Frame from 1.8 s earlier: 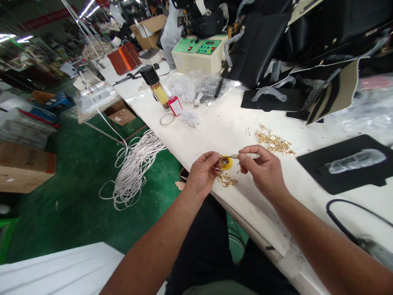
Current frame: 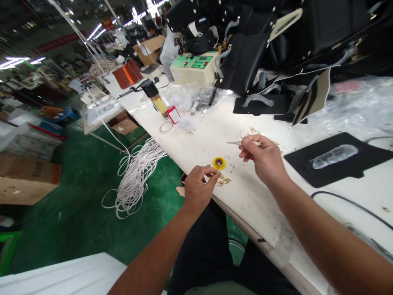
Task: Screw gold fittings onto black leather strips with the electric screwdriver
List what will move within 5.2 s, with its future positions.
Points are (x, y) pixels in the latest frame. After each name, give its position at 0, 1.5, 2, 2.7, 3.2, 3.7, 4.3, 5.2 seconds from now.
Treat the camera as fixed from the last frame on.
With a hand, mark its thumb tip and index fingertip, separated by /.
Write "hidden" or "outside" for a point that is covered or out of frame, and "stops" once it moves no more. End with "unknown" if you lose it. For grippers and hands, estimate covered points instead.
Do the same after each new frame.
thin pointed applicator tool: (242, 143) (195, 127) (196, 128) (199, 130) stops
black leather panel with wrapped handle and beige back: (332, 158) (332, 158) (332, 158) (332, 158) (332, 158) (332, 158) (313, 177) (219, 246)
gray electric screwdriver: (368, 243) (368, 243) (368, 243) (368, 243) (370, 239) outside outside outside
left hand: (221, 174)/(218, 172) (192, 128)/(193, 128) (191, 133)/(190, 135) (219, 220)/(236, 232) unknown
right hand: (241, 141)/(243, 143) (198, 129)/(195, 129) (199, 129)/(198, 129) (219, 148)/(222, 138) outside outside (335, 195)/(333, 205) (232, 187)/(233, 184)

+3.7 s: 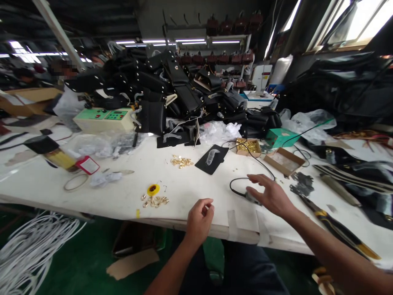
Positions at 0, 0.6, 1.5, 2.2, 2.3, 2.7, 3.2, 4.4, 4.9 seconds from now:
black leather panel with wrapped handle and beige back: (212, 159) (207, 172) (174, 268) (174, 262) (174, 262) (187, 259) (193, 248) (201, 243) (202, 246)
gray electric screwdriver: (257, 198) (275, 206) stops
small gold ring fitting: hidden hidden (168, 203) (167, 202) (166, 213) (177, 241) (196, 239) (204, 251) (205, 256)
left hand: (214, 207)/(215, 203) (191, 208)/(192, 204) (150, 263)/(156, 257) (151, 259)/(156, 253) (152, 259)/(156, 252) (174, 257)/(177, 253) (192, 259)/(193, 261) (198, 263)/(199, 260) (200, 268)/(205, 263)
right hand: (248, 187)/(246, 177) (204, 173)/(209, 179) (168, 206)/(169, 203) (168, 207)/(169, 206) (164, 218)/(167, 216) (179, 245)/(178, 243) (198, 242)/(196, 244) (206, 256)/(203, 258) (208, 259)/(205, 263)

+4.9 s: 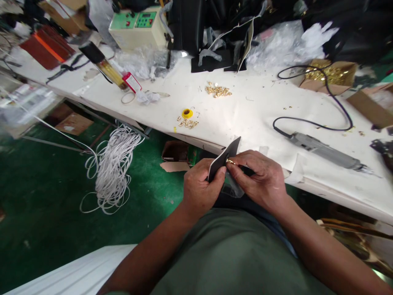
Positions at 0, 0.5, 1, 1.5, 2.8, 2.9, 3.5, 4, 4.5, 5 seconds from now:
black leather panel with wrapped handle and beige back: (224, 162) (224, 159) (222, 162) (239, 176) (248, 171) (249, 171) (243, 170) (239, 168) (242, 166) (242, 165)
gray electric screwdriver: (325, 152) (325, 152) (325, 152) (325, 152) (325, 152) (325, 152) (325, 152) (325, 152) (320, 145) (289, 135)
left hand: (222, 168)/(227, 167) (222, 169)/(226, 165) (224, 175)/(227, 165) (241, 183)/(239, 152) (249, 140)/(252, 128) (248, 141)/(252, 129) (251, 143)/(257, 140) (250, 141)/(255, 138) stops
right hand: (231, 164)/(228, 166) (230, 162)/(230, 163) (223, 177)/(225, 159) (244, 156)/(242, 167) (257, 143)/(261, 148) (258, 143)/(262, 148) (255, 142)/(256, 147) (254, 141)/(257, 145) (318, 151)/(324, 142) (286, 140)/(288, 134)

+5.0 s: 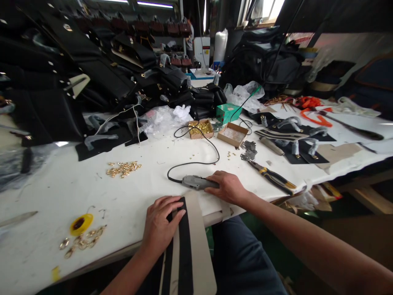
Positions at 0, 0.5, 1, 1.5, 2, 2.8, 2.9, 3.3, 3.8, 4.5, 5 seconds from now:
black leather panel with wrapped handle and beige back: (187, 246) (187, 250) stops
right hand: (206, 189)/(206, 181) (231, 166)/(229, 166) (226, 167)/(225, 169) (218, 163)/(217, 164) (218, 169)/(217, 171) (217, 168)/(217, 170) (216, 169)/(216, 169) (223, 163)/(221, 165) (228, 172)/(227, 171) (230, 158)/(232, 162) (231, 158)/(232, 160)

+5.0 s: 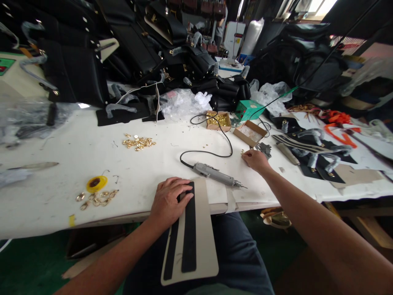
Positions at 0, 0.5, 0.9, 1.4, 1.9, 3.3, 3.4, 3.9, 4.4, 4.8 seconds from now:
black leather panel with wrapped handle and beige back: (190, 232) (190, 232) (190, 231) (195, 231) (196, 232) (199, 234) (199, 235) (199, 235) (201, 232) (203, 227)
right hand: (243, 156)/(243, 158) (243, 156)/(242, 158) (243, 158)/(242, 159) (243, 155)/(246, 159) (238, 159)/(238, 159) (193, 193)/(193, 194) (193, 193)/(194, 194) (191, 192)/(196, 194) (190, 193)/(196, 191) (187, 194)/(195, 194)

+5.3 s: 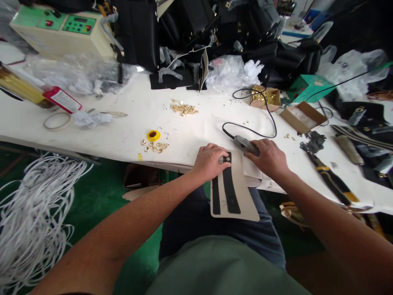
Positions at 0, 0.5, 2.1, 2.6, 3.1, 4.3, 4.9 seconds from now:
gray electric screwdriver: (253, 150) (284, 129) hidden hidden hidden (250, 145) (246, 149)
right hand: (245, 153)/(250, 143) (278, 121)/(266, 124) unknown

